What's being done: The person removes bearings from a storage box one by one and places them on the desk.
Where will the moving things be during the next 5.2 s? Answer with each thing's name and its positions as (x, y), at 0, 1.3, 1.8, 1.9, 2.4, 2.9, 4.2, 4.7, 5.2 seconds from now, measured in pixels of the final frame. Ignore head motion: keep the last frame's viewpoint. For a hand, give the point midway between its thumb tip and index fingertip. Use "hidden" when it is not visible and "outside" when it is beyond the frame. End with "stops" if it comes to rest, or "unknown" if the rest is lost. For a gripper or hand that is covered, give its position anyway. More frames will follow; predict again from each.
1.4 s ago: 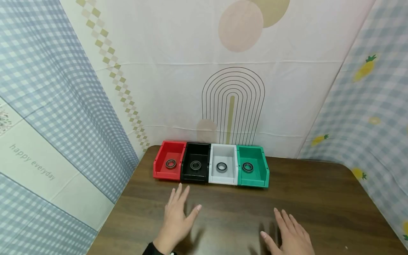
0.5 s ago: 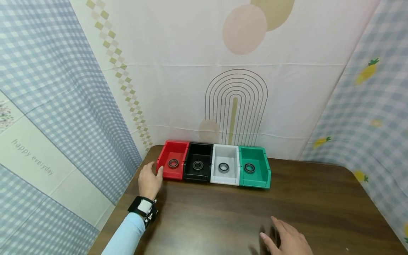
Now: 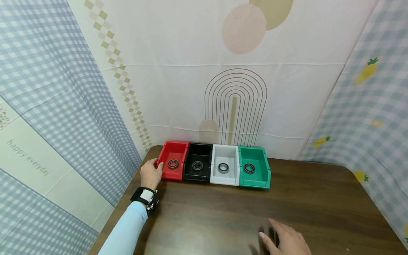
right hand: (264, 226) (260, 229) (258, 230) (258, 229) (255, 231) (251, 224) (214, 200) (204, 194) (200, 191)

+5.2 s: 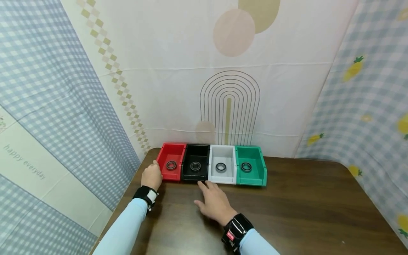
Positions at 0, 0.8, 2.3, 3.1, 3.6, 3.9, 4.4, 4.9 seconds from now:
right hand: (198, 191) (195, 187) (180, 184) (181, 181) (181, 181) (179, 177) (177, 174) (175, 175)

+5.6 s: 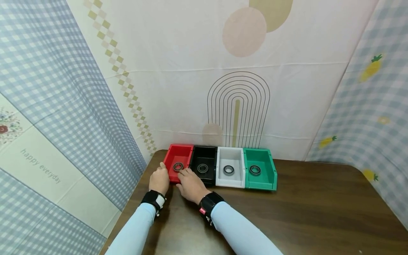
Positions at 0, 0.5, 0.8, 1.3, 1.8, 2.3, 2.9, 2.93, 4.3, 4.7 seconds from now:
right hand: (179, 179) (177, 181) (176, 181) (175, 179) (173, 176) (170, 170) (173, 166) stops

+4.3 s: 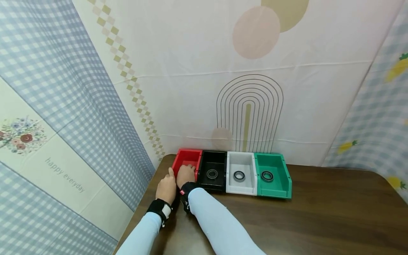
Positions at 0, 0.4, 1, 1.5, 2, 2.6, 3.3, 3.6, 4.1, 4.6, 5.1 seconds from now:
black and silver ball bearing: hidden hidden hidden (185, 166) (184, 166) (183, 166) (183, 167) (183, 168) (183, 169) (181, 172) (184, 178)

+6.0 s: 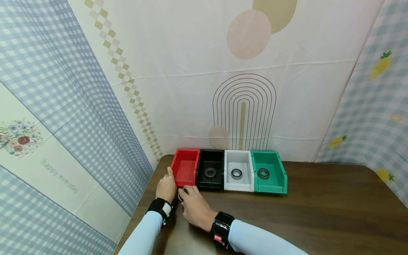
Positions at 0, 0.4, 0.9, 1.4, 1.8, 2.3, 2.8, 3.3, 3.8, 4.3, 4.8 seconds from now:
black and silver ball bearing: (184, 194) (186, 202) (192, 209) (191, 216) (191, 216) (192, 216) (193, 217) stops
right hand: (182, 195) (185, 203) (192, 212) (191, 220) (193, 223) (193, 221) (193, 221) (193, 220) (194, 221) (193, 220) (194, 217)

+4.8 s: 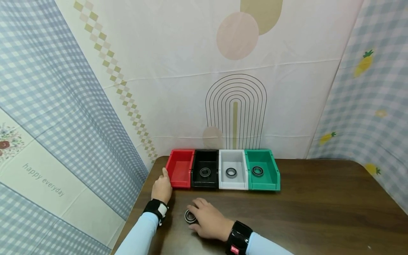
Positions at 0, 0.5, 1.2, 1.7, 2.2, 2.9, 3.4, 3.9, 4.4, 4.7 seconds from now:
left hand: (168, 174) (168, 174) (167, 174) (167, 175) (168, 172) (191, 189) (195, 192) (197, 183) (197, 177) (193, 171)
right hand: (190, 217) (204, 214) (225, 226) (232, 222) (235, 222) (238, 218) stops

